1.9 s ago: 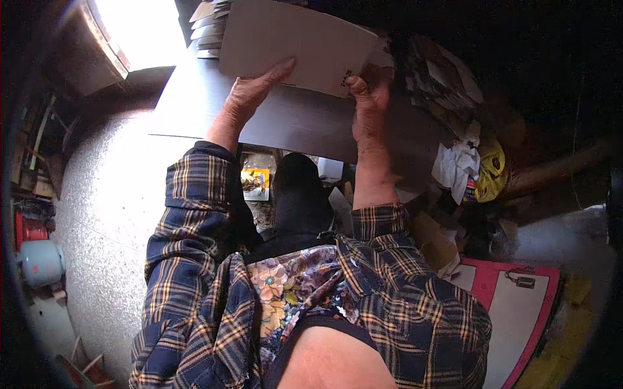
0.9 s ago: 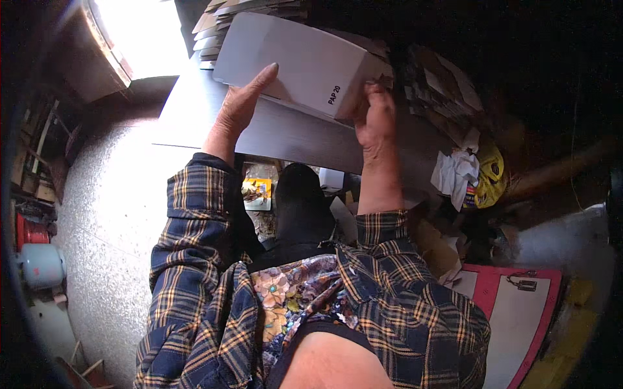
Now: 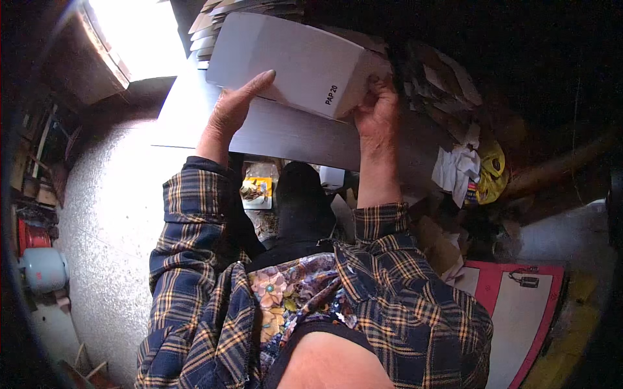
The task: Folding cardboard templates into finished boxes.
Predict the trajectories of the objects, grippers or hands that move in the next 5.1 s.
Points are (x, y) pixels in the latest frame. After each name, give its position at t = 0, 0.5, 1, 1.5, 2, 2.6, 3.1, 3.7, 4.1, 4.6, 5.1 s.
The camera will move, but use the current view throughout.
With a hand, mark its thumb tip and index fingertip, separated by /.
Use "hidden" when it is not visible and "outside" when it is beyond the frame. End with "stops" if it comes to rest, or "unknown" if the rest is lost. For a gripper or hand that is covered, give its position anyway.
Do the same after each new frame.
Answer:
white cardboard box marked PAP 20: (292, 64) (283, 65) (266, 57) (275, 64) (276, 105) (269, 105) (279, 121) (290, 107) (295, 116) (296, 123) (288, 122)
left hand: (271, 74)/(268, 62) (267, 69)/(265, 60) (247, 61)/(250, 58) (234, 61)/(250, 58) (267, 51)/(250, 40) (258, 64)/(242, 54) (259, 77)/(258, 78) (256, 69)/(265, 48) (267, 79)/(269, 58) (280, 88)/(278, 67) (274, 78)/(264, 75)
right hand: (377, 75)/(371, 62) (352, 70)/(340, 61) (332, 65)/(334, 57) (333, 86)/(331, 73) (317, 97)/(313, 97) (315, 69)/(309, 67) (314, 78)/(309, 71) (311, 73)/(315, 41) (316, 89)/(312, 51) (319, 100)/(318, 62) (313, 99)/(310, 63)

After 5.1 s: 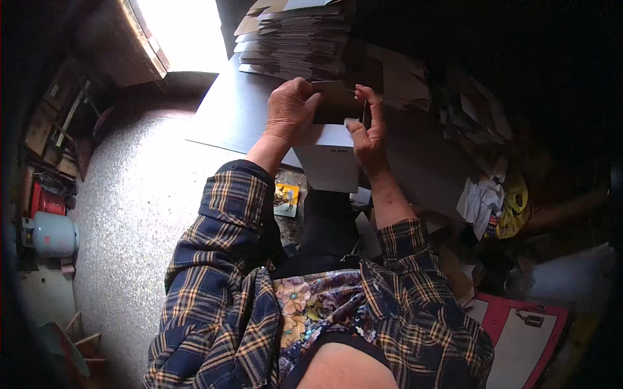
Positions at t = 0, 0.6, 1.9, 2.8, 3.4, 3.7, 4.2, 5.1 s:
white cardboard box marked PAP 20: (328, 144) (335, 147) (344, 147) (345, 145) (346, 145) (349, 146) (346, 147) (344, 148)
left hand: (317, 96)/(307, 92) (340, 113)/(334, 99) (343, 144)/(339, 97) (345, 143)/(341, 95) (347, 142)/(341, 94) (347, 141)/(343, 93) (343, 145)/(349, 90) (340, 143)/(343, 100)
right hand: (355, 125)/(357, 88) (366, 121)/(387, 85) (377, 124)/(377, 98) (377, 127)/(376, 97) (380, 126)/(378, 98) (377, 104)/(379, 84) (377, 109)/(378, 88) (372, 99)/(375, 79)

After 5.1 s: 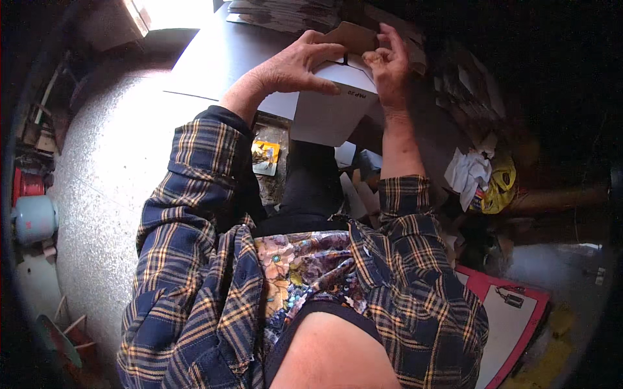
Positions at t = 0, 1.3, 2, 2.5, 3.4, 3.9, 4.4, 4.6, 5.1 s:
white cardboard box marked PAP 20: (337, 97) (333, 98) (336, 100) (334, 100) (337, 100) (330, 115) (350, 78) (346, 88) (352, 61)
left hand: (334, 91)/(340, 49) (339, 87)/(332, 41) (342, 91)/(340, 40) (344, 93)/(343, 38) (360, 66)/(358, 25) (338, 70)/(333, 54) (303, 42)/(315, 43) (313, 46)/(305, 59) (324, 79)/(323, 35)
right hand: (372, 50)/(378, 32) (356, 65)/(361, 48) (355, 62)/(359, 44) (354, 65)/(356, 49) (359, 66)/(354, 53) (352, 60)/(346, 54) (360, 96)/(378, 75) (366, 96)/(378, 80) (349, 91)/(380, 61)

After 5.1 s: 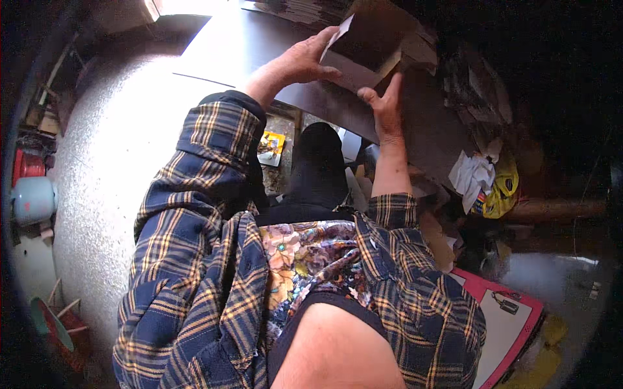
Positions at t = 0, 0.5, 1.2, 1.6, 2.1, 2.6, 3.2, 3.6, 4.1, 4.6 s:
white cardboard box marked PAP 20: (368, 56) (364, 47) (366, 59) (366, 55) (366, 52) (369, 52) (249, 9) (116, 79) (148, 165) (148, 165)
left hand: (338, 72)/(341, 27) (329, 36)/(328, 37) (326, 49)/(318, 52) (332, 33)/(323, 39) (339, 34)/(326, 39) (333, 42)/(328, 46) (240, 35)/(244, 37) (150, 69)/(164, 54) (213, 6)/(184, 6) (328, 27)/outside
right hand: (363, 85)/(395, 59) (351, 92)/(366, 68) (345, 104)/(356, 90) (344, 98)/(376, 73) (343, 99)/(384, 73) (350, 99)/(373, 77) (354, 93)/(359, 81) (354, 94)/(357, 81) (363, 86)/(372, 69) (406, 53)/(420, 43)

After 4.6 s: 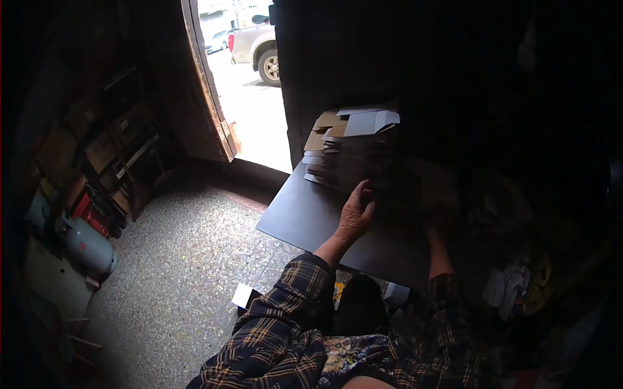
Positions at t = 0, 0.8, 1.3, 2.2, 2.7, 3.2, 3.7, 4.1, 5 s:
flat white and brown box template: (430, 185) (433, 177) (431, 196) (424, 209) (428, 241) (433, 227) (421, 244) hidden hidden
left hand: (371, 202)/(365, 179) (380, 209)/(380, 193) (378, 209)/(379, 199) (400, 199)/(400, 201) (390, 193)/(387, 203) (370, 202)/(382, 186) (390, 192)/(392, 197) (391, 190)/(390, 204) (378, 202)/(388, 188)
right hand: (433, 201)/(442, 188) (455, 187)/(463, 180) (457, 218)/(464, 208) (455, 248)/(466, 231) (457, 246)/(458, 236) (443, 234)/(446, 228) stops

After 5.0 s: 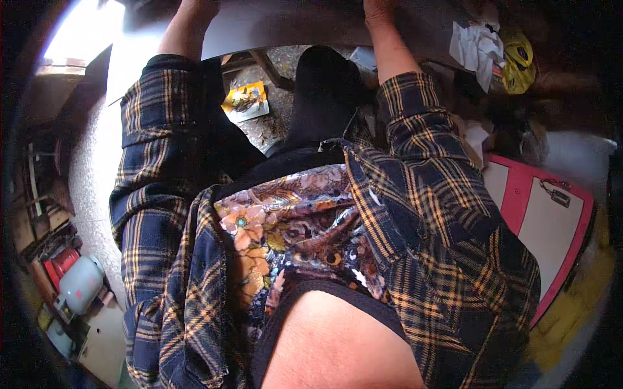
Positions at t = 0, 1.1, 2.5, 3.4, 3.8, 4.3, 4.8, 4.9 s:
flat white box template: hidden (138, 132) (138, 132) (138, 132) (138, 132) (138, 132) (151, 125) (151, 121)
left hand: outside outside outside outside (145, 84)/(155, 78) (162, 141)/(165, 144) (158, 141)/(154, 158) (162, 132)/(158, 148)
right hand: outside outside outside outside outside (138, 31)/(138, 12) (158, 6)/outside (162, 2)/outside

